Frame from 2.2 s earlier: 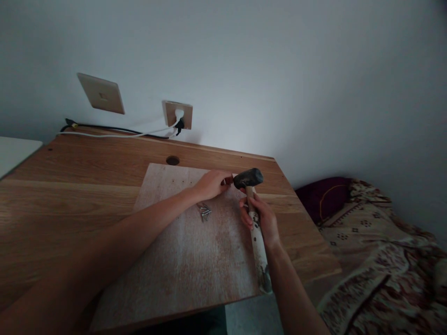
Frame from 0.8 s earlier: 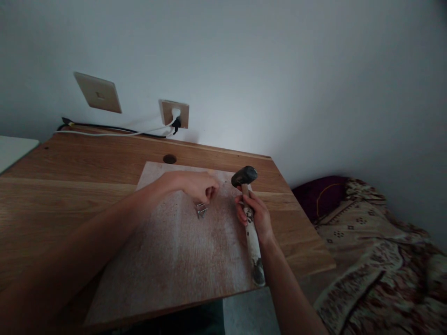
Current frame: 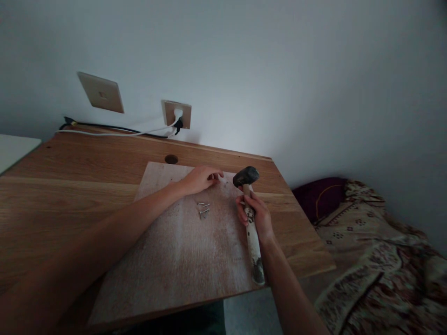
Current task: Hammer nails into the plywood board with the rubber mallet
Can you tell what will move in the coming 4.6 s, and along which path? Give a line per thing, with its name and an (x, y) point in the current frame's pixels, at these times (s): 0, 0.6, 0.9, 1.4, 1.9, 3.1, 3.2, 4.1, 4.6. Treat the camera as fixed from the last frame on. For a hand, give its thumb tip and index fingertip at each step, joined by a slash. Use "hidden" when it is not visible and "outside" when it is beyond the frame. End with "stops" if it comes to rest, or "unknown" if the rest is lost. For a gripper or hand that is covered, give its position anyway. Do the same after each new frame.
black rubber mallet with white handle: (251, 221) (240, 218) (237, 219) (237, 219) (241, 218) (227, 216) (226, 217) (235, 215) (233, 215)
left hand: (217, 181)/(221, 181) (215, 185)/(221, 180) (215, 185)/(223, 173) (203, 207)/(199, 199) (201, 182)/(205, 185) (209, 185)/(216, 176) (209, 185)/(217, 174) (203, 209)/(205, 208) (197, 180)/(203, 180)
right hand: (245, 196)/(239, 191) (235, 192)/(229, 188) (229, 193)/(225, 192) (227, 195)/(223, 194) (234, 193)/(228, 188) (219, 192)/(216, 192) (216, 194)/(213, 193) (231, 188)/(227, 185) (230, 189)/(224, 183)

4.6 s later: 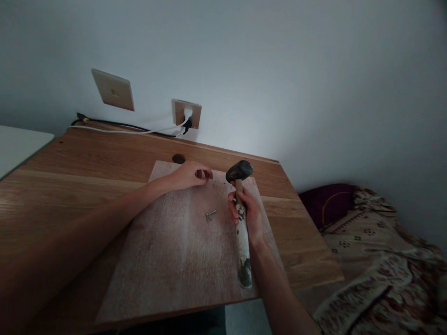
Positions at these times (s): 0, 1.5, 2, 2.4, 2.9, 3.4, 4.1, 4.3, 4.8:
black rubber mallet with white handle: (241, 220) (224, 221) (230, 218) (234, 217) (235, 215) (235, 216) (231, 216) (225, 217) (215, 219)
left hand: (204, 181)/(210, 181) (194, 181)/(200, 176) (209, 219)/(214, 221) unknown
right hand: (239, 193)/(232, 186) (216, 195)/(211, 190) (224, 191)/(218, 187) (231, 190)/(225, 184) (232, 190)/(227, 183) (233, 189)/(227, 183) (226, 191)/(221, 185) (217, 190)/(212, 190) (206, 194)/(204, 194)

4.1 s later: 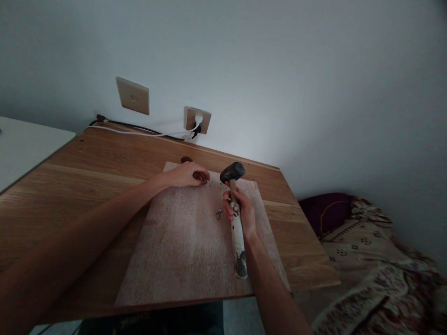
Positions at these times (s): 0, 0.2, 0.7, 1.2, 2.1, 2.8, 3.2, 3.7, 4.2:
black rubber mallet with white handle: (236, 215) (231, 216) (222, 217) (229, 216) (241, 210) (238, 210) (236, 211) (215, 209) (210, 216)
left hand: (200, 183)/(207, 184) (203, 184)/(207, 181) (204, 185)/(211, 175) (203, 183)/(206, 177) (211, 213)/(214, 216) (193, 181)/(196, 181) (195, 181)/(199, 184) (195, 181)/(200, 176) (194, 181)/(200, 169)
right hand: (232, 192)/(227, 186) (224, 190)/(219, 190) (214, 194)/(212, 193) (224, 192)/(219, 188) (242, 188)/(238, 182) (236, 186)/(231, 185) (234, 187)/(229, 185) (209, 184)/(205, 181) (202, 191)/(199, 188)

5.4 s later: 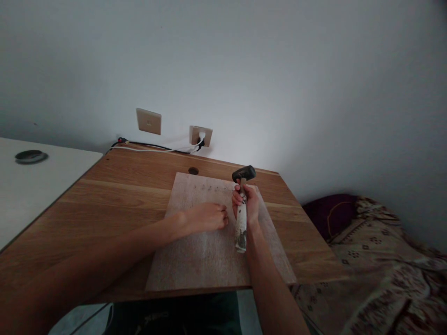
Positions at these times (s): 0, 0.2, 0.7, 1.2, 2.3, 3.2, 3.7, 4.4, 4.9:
black rubber mallet with white handle: (242, 207) (241, 207) (232, 208) (213, 212) (242, 236) (231, 249) stops
plywood board: (217, 233) (217, 233) (217, 233) (217, 233) (217, 233) (266, 230) (278, 229) (221, 241) (213, 241)
left hand: (221, 219)/(219, 223) (221, 214)/(220, 219) (197, 186)/(197, 186) (196, 187)/(200, 175) (197, 188)/(200, 181) (224, 203)/(225, 180) (251, 219)/(251, 210) (198, 201)/(201, 192) (189, 190)/(195, 193)
right hand: (242, 183)/(241, 182) (240, 183)/(239, 183) (230, 185)/(225, 182) (204, 192)/(200, 190) (249, 210)/(240, 215) (296, 258)/(292, 250) (334, 266)/(327, 254) (298, 251)/(293, 245) (242, 191)/(244, 192)

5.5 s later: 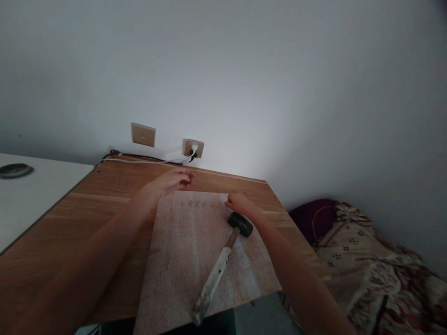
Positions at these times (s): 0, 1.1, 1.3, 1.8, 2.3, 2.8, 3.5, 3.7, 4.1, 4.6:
bunch of small metal nails: (201, 204) (201, 204) (201, 204) (231, 188) (212, 190) (194, 191) (205, 192) (212, 205) (212, 208) (201, 226)
left hand: (193, 179)/(195, 179) (197, 187)/(193, 195) (199, 203)/(195, 204) (200, 199)/(195, 204) (199, 176)/(194, 181) (195, 182)/(194, 181) (209, 173)/(211, 185) (221, 176)/(223, 192) (215, 163)/(216, 176) (218, 153)/(220, 166)
right hand: (224, 203)/(230, 205) (226, 180)/(228, 190) (212, 189)/(220, 199) (224, 178)/(222, 187) (204, 202)/(205, 206) (209, 190)/(207, 193) (218, 188)/(211, 191) (216, 193)/(211, 197) (209, 196)/(207, 202) (239, 210)/(231, 211)

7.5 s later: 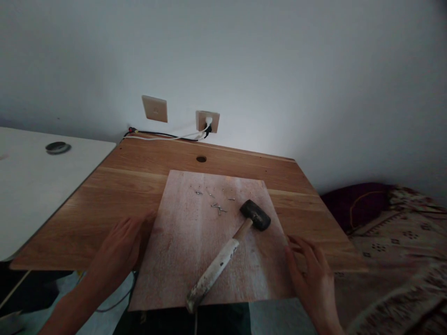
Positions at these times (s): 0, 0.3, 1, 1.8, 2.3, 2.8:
black rubber mallet with white handle: (230, 248) (230, 248) (237, 248) (245, 252) (250, 253) (260, 249)
left hand: (139, 231)/(151, 218) (171, 214)/(178, 208) (203, 198)/(212, 196) (210, 203)/(211, 204) (210, 198)/(210, 200) (237, 188)/(240, 190)
right hand: (288, 248)/(286, 239) (242, 242)/(236, 225) (239, 231)/(233, 236) (247, 230)/(237, 231) (250, 230)/(241, 229) (264, 225)/(276, 224)

